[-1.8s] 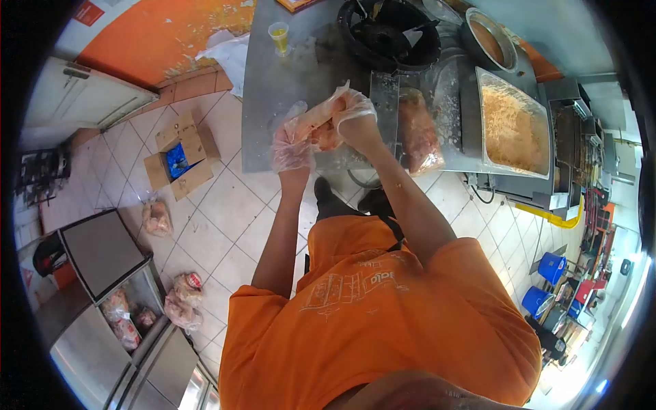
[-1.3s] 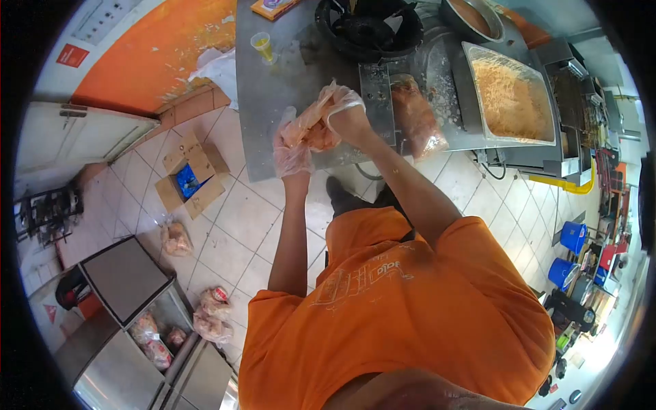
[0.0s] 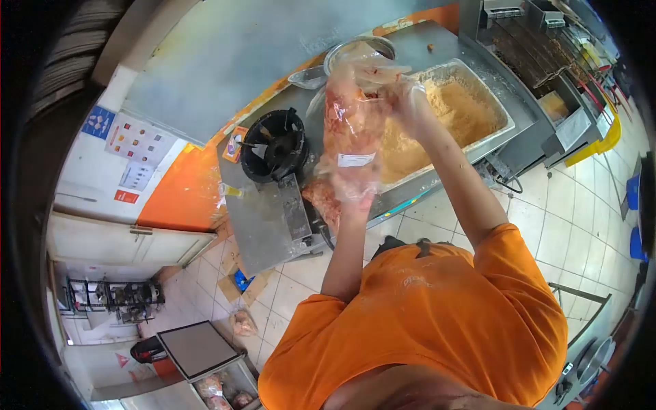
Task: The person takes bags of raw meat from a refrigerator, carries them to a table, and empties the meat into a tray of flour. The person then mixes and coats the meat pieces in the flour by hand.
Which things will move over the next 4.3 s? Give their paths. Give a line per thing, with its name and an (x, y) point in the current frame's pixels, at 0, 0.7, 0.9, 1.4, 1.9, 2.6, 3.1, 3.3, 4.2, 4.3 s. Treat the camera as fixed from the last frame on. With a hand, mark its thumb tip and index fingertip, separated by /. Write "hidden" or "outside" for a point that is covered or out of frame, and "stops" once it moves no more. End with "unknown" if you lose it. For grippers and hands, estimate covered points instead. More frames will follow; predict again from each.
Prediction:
clear plastic bag of raw meat: (354, 121) (378, 125) (402, 132) (417, 112) (408, 116) (408, 116) (419, 117) (433, 125) (405, 117) (403, 118)
left hand: (328, 164)/(347, 139) (336, 141)/(342, 130) (352, 144)/(358, 130) (375, 126)/(371, 121) (367, 125)/(366, 123) (366, 122)/(366, 120) (401, 108)/(385, 98) (426, 116)/(410, 99) (364, 105)/(367, 101) (362, 107)/(365, 103)
right hand: (379, 97)/(378, 93) (411, 132)/(413, 117) (436, 140)/(438, 112) (446, 101)/(445, 92) (437, 109)/(440, 102) (432, 102)/(435, 98) (440, 124)/(441, 114) (448, 137)/(448, 119) (433, 107)/(432, 103) (431, 109)/(429, 103)

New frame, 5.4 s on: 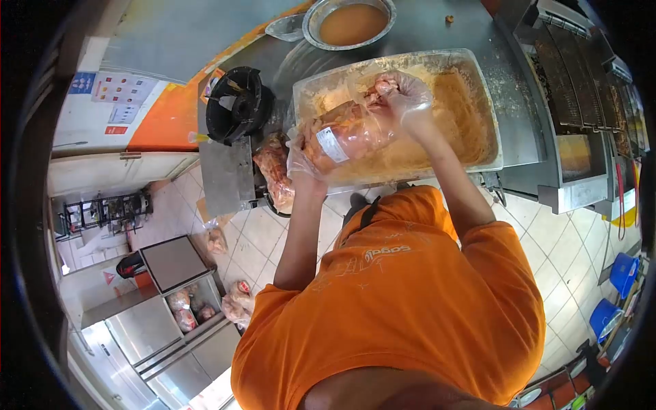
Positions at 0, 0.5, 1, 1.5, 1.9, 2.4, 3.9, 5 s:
clear plastic bag of raw meat: (348, 131) (340, 126) (356, 107) (381, 118) (404, 123) (375, 124) (372, 91) (337, 129)
left hand: (297, 138)/(311, 122) (301, 143)/(305, 129) (337, 133)/(312, 107) (368, 103)/(371, 66) (376, 114)/(387, 103) (361, 163)/(386, 146) (373, 127)/(375, 108) (359, 100)/(356, 89)
right hand: (379, 85)/(374, 83) (363, 110)/(367, 98) (349, 69)/(346, 68) (369, 93)/(364, 86) (390, 104)/(383, 93) (415, 164)/(422, 146) (399, 137)/(400, 112) (371, 141)/(372, 115)

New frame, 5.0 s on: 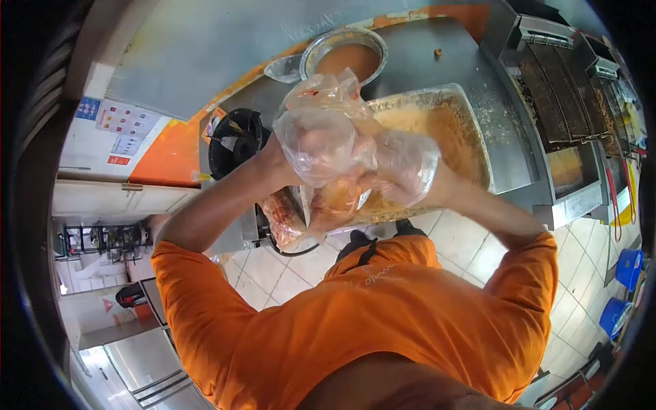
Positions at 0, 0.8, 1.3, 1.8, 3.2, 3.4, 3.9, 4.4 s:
clear plastic bag of raw meat: (338, 179) (366, 143) (386, 122) (337, 107) (359, 134) (361, 133) (365, 129) (369, 132)
left hand: (358, 152)/(354, 142) (338, 145)/(329, 138) (327, 147)/(326, 135) (311, 152)/(336, 127) (349, 118)/(326, 105) (354, 119)/(325, 105) (375, 126)/(341, 104) (337, 101)/(326, 86)
right hand: (370, 189)/(370, 164) (400, 184)/(395, 178) (392, 136)/(398, 136) (331, 104)/(348, 114) (383, 157)/(395, 136) (380, 157)/(391, 147) (385, 156)/(387, 154) (390, 170)/(388, 145)

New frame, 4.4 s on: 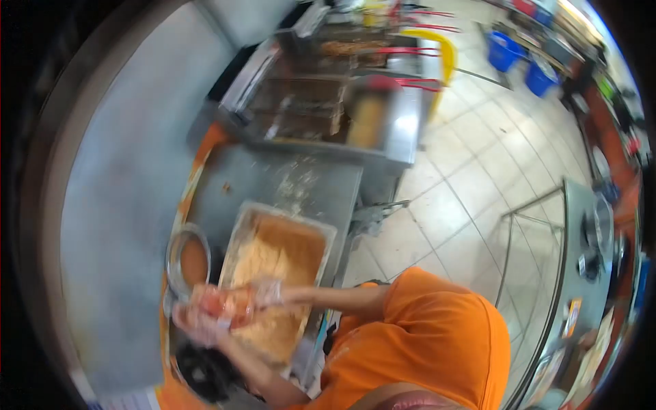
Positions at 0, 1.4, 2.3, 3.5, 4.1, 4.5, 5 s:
clear plastic bag of raw meat: (223, 305) (226, 310) (237, 300) (192, 307) (214, 312) (228, 306) (232, 301)
left hand: (193, 310)/(182, 306) (208, 305)/(177, 301) (225, 298)/(214, 289) (164, 312)/(155, 303) (191, 309)/(185, 308) (212, 305)/(207, 302) (229, 300)/(224, 295)
right hand: (252, 313)/(241, 299) (255, 343)/(243, 320) (261, 326)/(253, 298) (253, 323)/(245, 303) (232, 333)/(219, 311) (248, 331)/(235, 305) (248, 325)/(237, 296)

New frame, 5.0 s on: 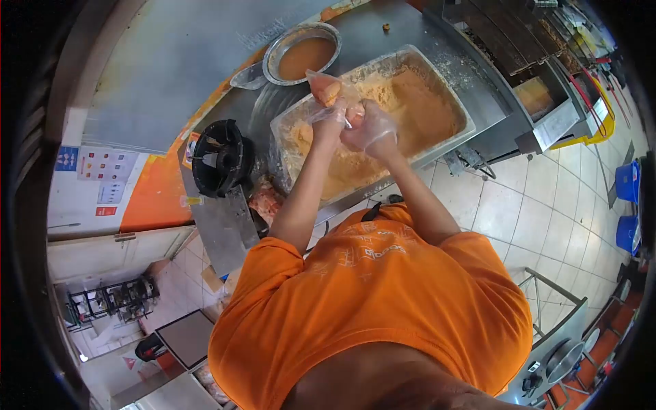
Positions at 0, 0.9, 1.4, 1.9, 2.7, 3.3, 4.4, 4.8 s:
clear plastic bag of raw meat: (338, 102) (328, 59) (328, 77) (338, 73) (346, 77) (269, 125) stops
clear plastic bag of raw meat: (266, 202) (266, 202) (266, 202) (266, 202) (266, 202) (261, 215) (244, 215) (258, 211)
left hand: (346, 97)/(340, 91) (323, 46)/(310, 36) (284, 61)/(293, 59) (285, 67)/(293, 52) (269, 162)/(269, 159) (276, 226)/(268, 226) (236, 216)/(233, 211) (250, 204)/(244, 199)
right hand: (343, 131)/(360, 99) (321, 71)/(328, 61) (311, 103)/(317, 76) (330, 74)/(330, 66) (360, 48)/(346, 46) (240, 144)/(237, 126) (236, 196)/(234, 201) (254, 183)/(253, 190)

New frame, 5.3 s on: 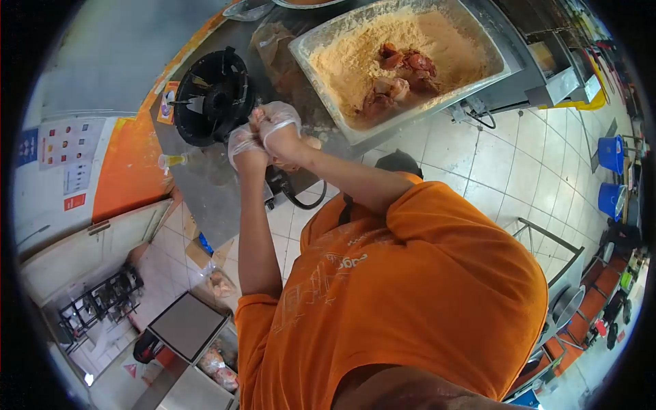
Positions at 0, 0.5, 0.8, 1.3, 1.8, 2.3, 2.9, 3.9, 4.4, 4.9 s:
clear plastic bag of raw meat: (282, 149) (294, 129) (273, 132) (265, 167) (245, 168) (235, 177) (253, 164) (252, 157) (252, 167) (251, 168)
left hand: (268, 128)/(263, 130) (253, 121)/(256, 127) (256, 133)/(249, 124) (249, 140)/(246, 130) (228, 158)/(221, 142) (223, 165)/(218, 155) (247, 161)/(245, 162) (245, 152)/(243, 153) (248, 164)/(247, 160) (248, 163)/(254, 160)
right hand: (252, 113)/(253, 125) (254, 115)/(256, 126) (259, 133)/(255, 127) (252, 140)/(248, 130) (248, 114)/(243, 104) (244, 123)/(243, 116) (258, 110)/(261, 106) (257, 102)/(258, 98) (258, 102)/(258, 97) (277, 104)/(276, 91)

